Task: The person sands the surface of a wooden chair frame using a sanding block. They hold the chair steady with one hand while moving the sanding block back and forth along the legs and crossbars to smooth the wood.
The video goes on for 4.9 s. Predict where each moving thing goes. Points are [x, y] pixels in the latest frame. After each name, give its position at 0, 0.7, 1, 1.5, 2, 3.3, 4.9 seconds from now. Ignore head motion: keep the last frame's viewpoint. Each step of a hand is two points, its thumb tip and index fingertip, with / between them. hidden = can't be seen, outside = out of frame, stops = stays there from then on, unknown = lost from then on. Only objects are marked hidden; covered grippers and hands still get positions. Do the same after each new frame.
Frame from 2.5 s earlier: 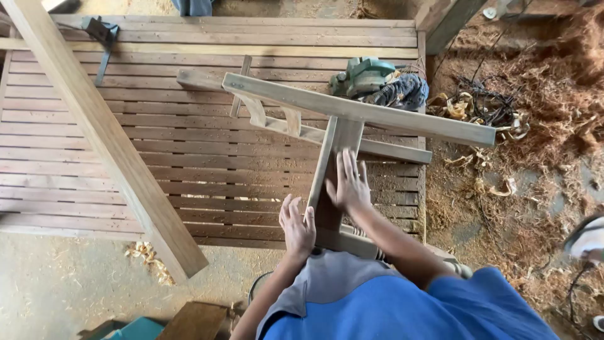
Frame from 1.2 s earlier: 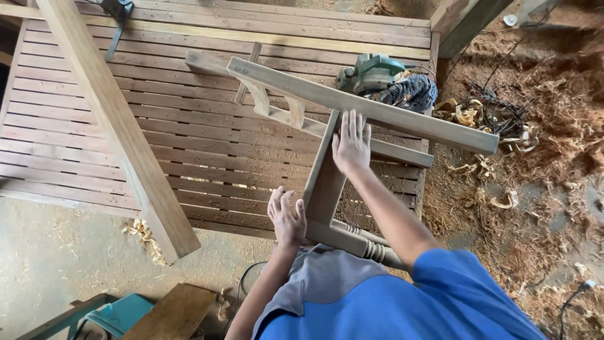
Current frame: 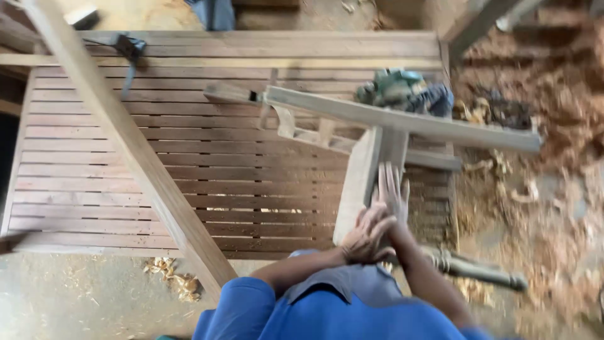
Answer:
wooden chair frame: [389, 156] [391, 162] [382, 159] [380, 158] [377, 161] [385, 194] [382, 204]
left hand: [395, 255]/[394, 217] [391, 249]/[389, 215] [391, 241]/[387, 208] [391, 236]/[385, 205] [393, 234]/[388, 204] [413, 151]/[396, 123] [402, 170]/[392, 143]
right hand: [377, 190]/[382, 167] [380, 191]/[390, 171] [380, 154]/[395, 135] [383, 158]/[397, 139] [384, 148]/[392, 131] [396, 277]/[401, 261] [378, 266]/[370, 256]

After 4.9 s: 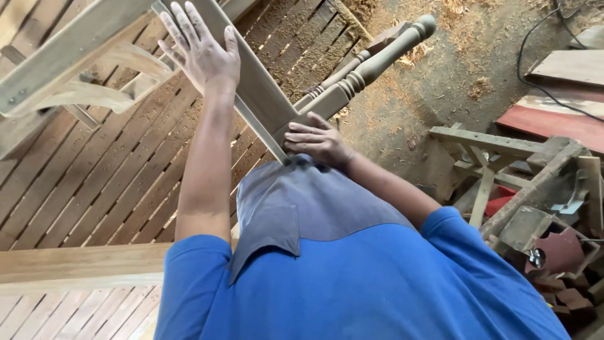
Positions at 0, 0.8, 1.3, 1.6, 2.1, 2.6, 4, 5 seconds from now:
wooden chair frame: [253, 83] [255, 83] [254, 75] [228, 52] [226, 39] [226, 45] [233, 61] [238, 59]
small folded sanding pad: hidden hidden hidden hidden [312, 121] [316, 115] [303, 130] [302, 132]
left hand: [231, 26]/[184, 5] [229, 24]/[186, 4] [225, 29]/[189, 6] [229, 61]/[193, 45] [240, 78]/[207, 83] [254, 126]/[250, 130] [256, 133]/[249, 119] [259, 132]/[247, 121]
right hand: [303, 142]/[289, 142] [330, 117]/[323, 114] [328, 121]/[316, 121] [312, 142]/[305, 140] [316, 131]/[309, 118] [319, 126]/[311, 112] [306, 142]/[299, 124] [302, 140]/[296, 130]

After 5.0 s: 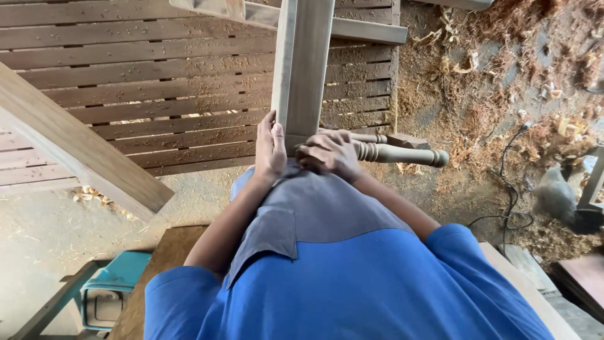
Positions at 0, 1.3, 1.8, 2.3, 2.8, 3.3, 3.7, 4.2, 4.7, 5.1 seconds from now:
wooden chair frame: [308, 66] [309, 55] [311, 54] [304, 73] [308, 68] [305, 59] [316, 48] [314, 40] stops
small folded sanding pad: [306, 155] [311, 144] [332, 144] [448, 128] hidden hidden hidden hidden hidden hidden
left hand: [275, 127]/[273, 111] [280, 129]/[275, 109] [323, 132]/[322, 104] [361, 148]/[347, 126] [372, 169]/[372, 143] [313, 74]/[273, 51] [317, 73]/[284, 53] [310, 70]/[282, 53] stops
right hand: [301, 160]/[303, 150] [312, 153]/[311, 136] [336, 149]/[339, 131] [445, 139]/[452, 119] [390, 165]/[392, 142] [370, 165]/[356, 144] [364, 129]/[365, 118] [357, 122]/[359, 124] [359, 120]/[358, 120] [369, 131]/[368, 133]

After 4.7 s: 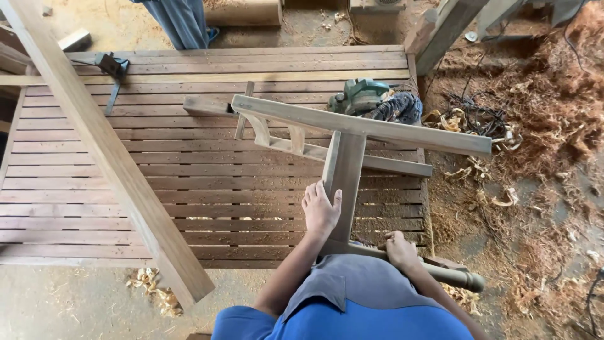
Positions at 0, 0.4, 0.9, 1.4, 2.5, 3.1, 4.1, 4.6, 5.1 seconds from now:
right hand: [387, 239]/[387, 240] [395, 249]/[395, 251] [388, 243]/[388, 241] [387, 241]/[390, 242] [389, 243]/[386, 247] [385, 245]/[383, 241] [376, 237]/[381, 244] [381, 237]/[384, 246] [377, 240]/[378, 244]

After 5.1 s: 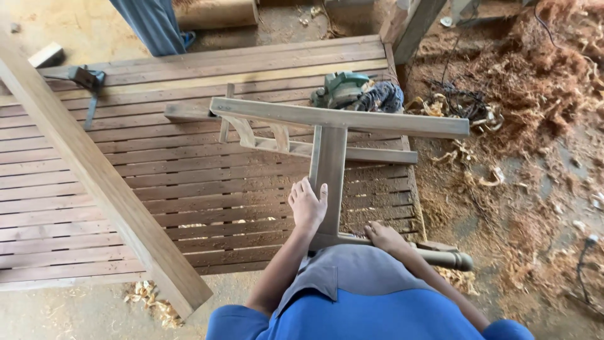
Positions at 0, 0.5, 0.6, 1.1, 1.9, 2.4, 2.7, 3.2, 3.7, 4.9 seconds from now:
wooden chair frame: [329, 165] [329, 164] [330, 164] [329, 165] [329, 166] [329, 167] [326, 175] [325, 177] [332, 179] [337, 171]
left hand: [324, 185]/[307, 177] [323, 185]/[306, 178] [324, 185]/[307, 178] [324, 185]/[307, 178] [324, 188]/[307, 177] [360, 239]/[356, 206] [363, 264]/[361, 242] [364, 263]/[359, 243] [399, 265]/[392, 256] [329, 195]/[308, 178]
right hand: [367, 227]/[368, 230] [380, 234]/[378, 234] [378, 231]/[377, 230] [371, 232]/[371, 236] [390, 236]/[390, 242] [395, 246]/[393, 245] [397, 242]/[397, 243] [391, 237]/[396, 242] [535, 285]/[527, 281] [445, 250]/[444, 254]

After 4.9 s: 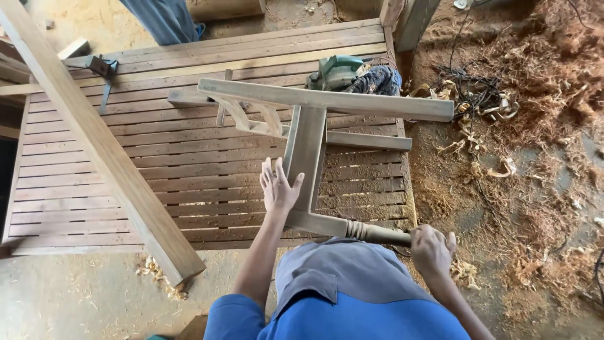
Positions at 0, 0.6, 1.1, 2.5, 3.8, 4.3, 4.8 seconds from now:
left hand: [300, 173]/[279, 156] [292, 171]/[284, 164] [298, 171]/[288, 159] [297, 161]/[284, 156] [293, 118]/[286, 124] stops
right hand: [413, 230]/[415, 235] [352, 219]/[352, 213] [350, 194]/[352, 192] [334, 94]/[330, 78] [371, 88]/[370, 70] [380, 87]/[384, 72] [350, 91]/[352, 76]

